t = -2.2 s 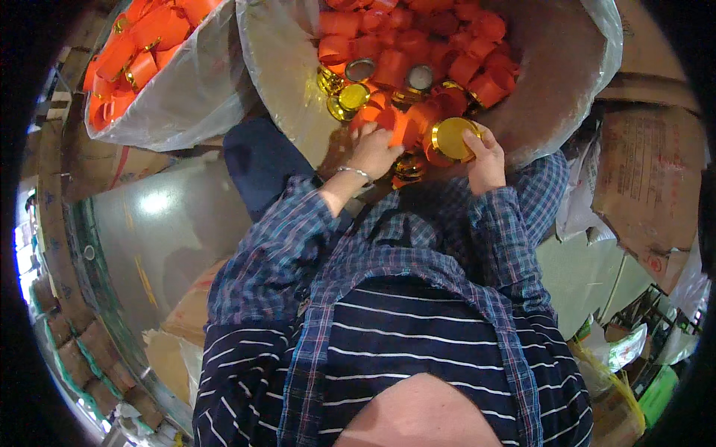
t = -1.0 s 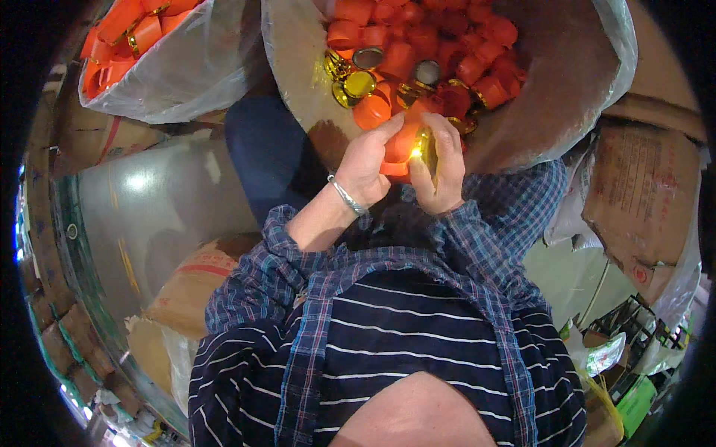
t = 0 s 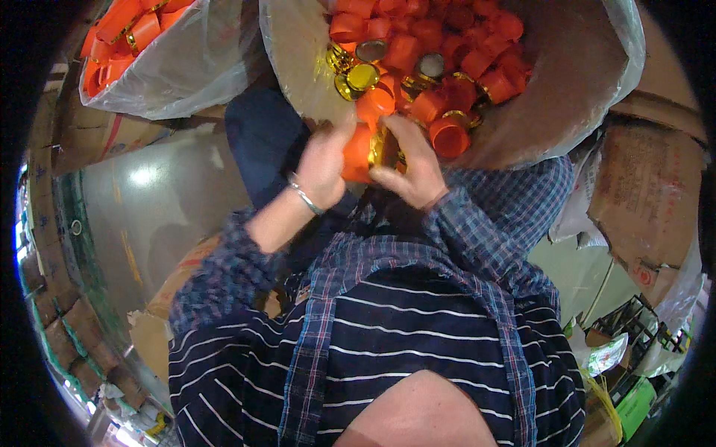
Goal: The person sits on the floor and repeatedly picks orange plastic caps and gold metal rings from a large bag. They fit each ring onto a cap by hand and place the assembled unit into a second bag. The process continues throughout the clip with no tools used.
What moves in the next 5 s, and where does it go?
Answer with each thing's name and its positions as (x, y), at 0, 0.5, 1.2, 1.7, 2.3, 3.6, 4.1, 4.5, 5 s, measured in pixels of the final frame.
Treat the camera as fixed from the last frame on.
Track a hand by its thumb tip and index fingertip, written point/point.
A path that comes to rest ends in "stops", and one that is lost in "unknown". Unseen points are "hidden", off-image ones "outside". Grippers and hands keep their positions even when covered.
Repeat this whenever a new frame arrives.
orange plastic cup with handle: (375, 105) (375, 105) (386, 111) (399, 93) (417, 122) (416, 121) (430, 133) (423, 134) (363, 123)
gold metal lid: hidden hidden (425, 124) (446, 110) (440, 120) (437, 138) (461, 145) (450, 128) (388, 123)
right hand: (379, 162)/(395, 117) (380, 146)/(387, 134) (428, 134)/(436, 130) (463, 113)/(458, 103) (447, 122)/(451, 91) (465, 99)/(443, 104) (470, 99)/(431, 106) (445, 120)/(436, 108) (386, 134)/(398, 105)

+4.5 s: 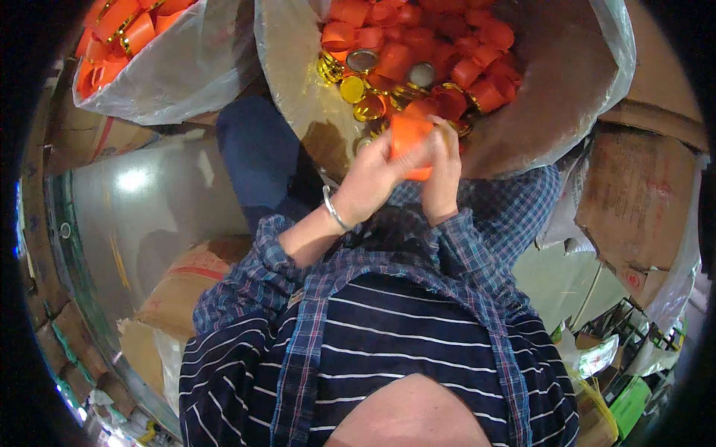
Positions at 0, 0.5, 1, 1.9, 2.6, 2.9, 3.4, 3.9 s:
orange plastic cup with handle: (412, 145) (354, 134) hidden hidden hidden hidden hidden hidden
gold metal lid: (439, 140) (378, 135) hidden hidden hidden hidden hidden hidden
orange plastic cup with handle: (419, 113) (419, 113) (419, 113) (393, 78) (413, 133) (426, 121) (425, 118) (431, 127)
gold metal lid: hidden hidden hidden (433, 119) (434, 132) (449, 128) (444, 143) (450, 143)
left hand: (418, 155)/(421, 141) (346, 122)/(348, 112) outside (373, 56)/(386, 56) (391, 95)/(413, 99) (420, 102)/(427, 112) (450, 143)/(427, 109) (451, 161)/(433, 115)
right hand: (434, 131)/(425, 119) (376, 145)/(388, 116) (401, 141)/(409, 133) (442, 113)/(450, 113) (421, 142)/(438, 94) (449, 116)/(448, 99) (458, 97)/(444, 95) (471, 99)/(441, 103)

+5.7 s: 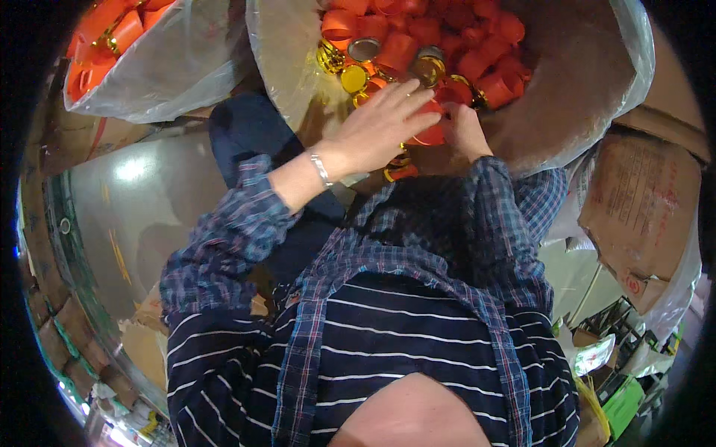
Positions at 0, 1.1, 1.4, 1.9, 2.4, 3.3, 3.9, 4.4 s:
orange plastic cup with handle: (426, 125) (395, 141) (400, 126) (412, 125) (390, 147) (395, 149) (371, 135) hidden
gold metal lid: hidden (420, 143) (436, 125) (425, 142) (416, 156) (422, 141) (397, 135) hidden
gold metal lid: hidden hidden hidden hidden hidden hidden (455, 128) (440, 124)
left hand: (440, 87)/(435, 72) (370, 95)/(398, 95) (397, 121)/(411, 119) (407, 121)/(409, 120) (397, 113)/(405, 112) (387, 117)/(402, 115) (364, 106)/(380, 113) unknown
right hand: (439, 117)/(441, 112) (404, 156)/(429, 100) (436, 123)/(425, 93) (431, 110)/(422, 100) (420, 112)/(404, 107) (409, 136)/(428, 112) (387, 134)/(401, 114) (438, 129)/(459, 114)

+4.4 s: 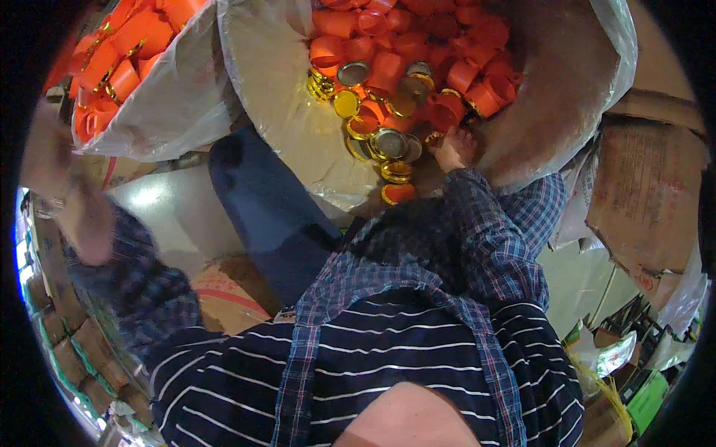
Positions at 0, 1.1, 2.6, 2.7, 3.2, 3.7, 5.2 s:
orange plastic cup with handle: hidden (420, 158) (392, 235) (386, 227) (376, 234) (382, 222) (373, 185)
gold metal lid: (436, 141) (447, 153) (411, 264) (408, 245) (401, 248) (416, 224) hidden
left hand: (94, 58)/(74, 58) (402, 114)/(414, 103) (441, 240)/(420, 168) (442, 231)/(416, 163) (435, 231)/(413, 169) (441, 221)/(405, 159) (412, 174)/(395, 158)
right hand: (435, 146)/(455, 128) (457, 145)/(454, 117) (438, 176)/(423, 152) (438, 160)/(419, 148) (442, 158)/(416, 153) (460, 137)/(422, 141) (427, 140)/(401, 136)

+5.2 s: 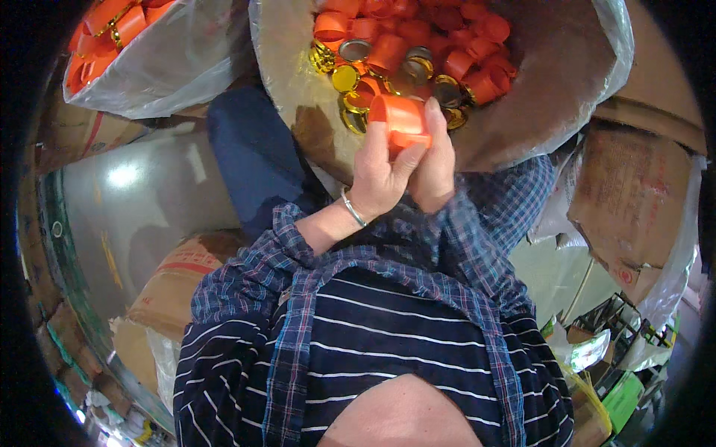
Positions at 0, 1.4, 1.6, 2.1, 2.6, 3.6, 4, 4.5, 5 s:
orange plastic cup with handle: (401, 123) hidden (68, 84) (68, 84) hidden hidden hidden hidden hidden
orange plastic cup with handle: (482, 86) (482, 86) (492, 64) (346, 109) (345, 132) (252, 180) (341, 115) (368, 131) (400, 144)
gold metal lid: hidden hidden hidden hidden hidden (378, 124) (380, 118) (406, 145) (437, 152)
left hand: (420, 135)/(401, 121) (169, 8)/outside (379, 93)/(371, 71) (325, 92)/(334, 90) (326, 111)/(339, 108) (349, 106)/(365, 112) (347, 101)/(360, 105) (412, 174)/(374, 110) (428, 180)/(408, 122)
right hand: (431, 111)/(404, 106) (478, 82)/(487, 83) (486, 69)/(495, 71) (390, 146)/(407, 137) (403, 134)/(409, 121) (374, 141)/(386, 86) (363, 121)/(374, 95) (434, 92)/(398, 95) (450, 98)/(409, 98)

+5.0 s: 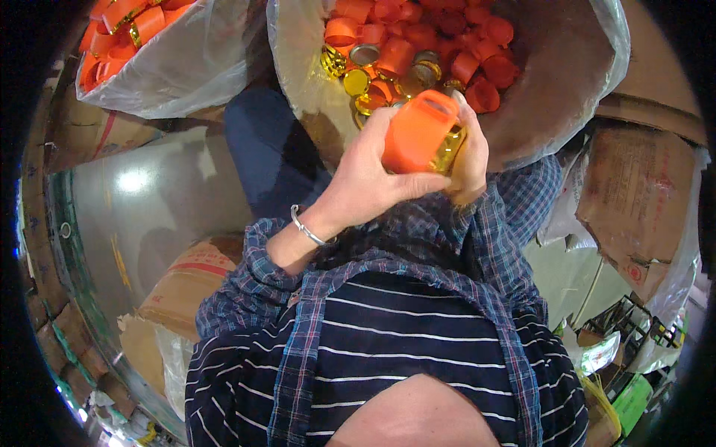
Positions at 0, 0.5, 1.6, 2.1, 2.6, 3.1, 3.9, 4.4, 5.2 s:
orange plastic cup with handle: (420, 134) (406, 169) (405, 142) (398, 119) hidden hidden hidden hidden hidden
gold metal lid: (450, 150) (424, 185) (436, 138) (425, 118) hidden hidden hidden hidden hidden
orange plastic cup with handle: (395, 57) (395, 57) (395, 57) (395, 57) (395, 57) (395, 57) (397, 49) (389, 27) (436, 108)
gold metal lid: hidden hidden hidden hidden (403, 167) (396, 171) (382, 171) (424, 126) (473, 117)
left hand: (442, 175)/(421, 122) (419, 140)/(428, 138) (400, 128)/(417, 121) (383, 112)/(403, 117) unknown
right hand: (460, 99)/(422, 99) (431, 128)/(419, 122) (447, 127)/(437, 109) (415, 115)/(426, 92) (423, 147)/(428, 145) (387, 181)/(398, 159) (375, 180)/(386, 157) (407, 130)/(431, 112) (437, 118)/(466, 78)

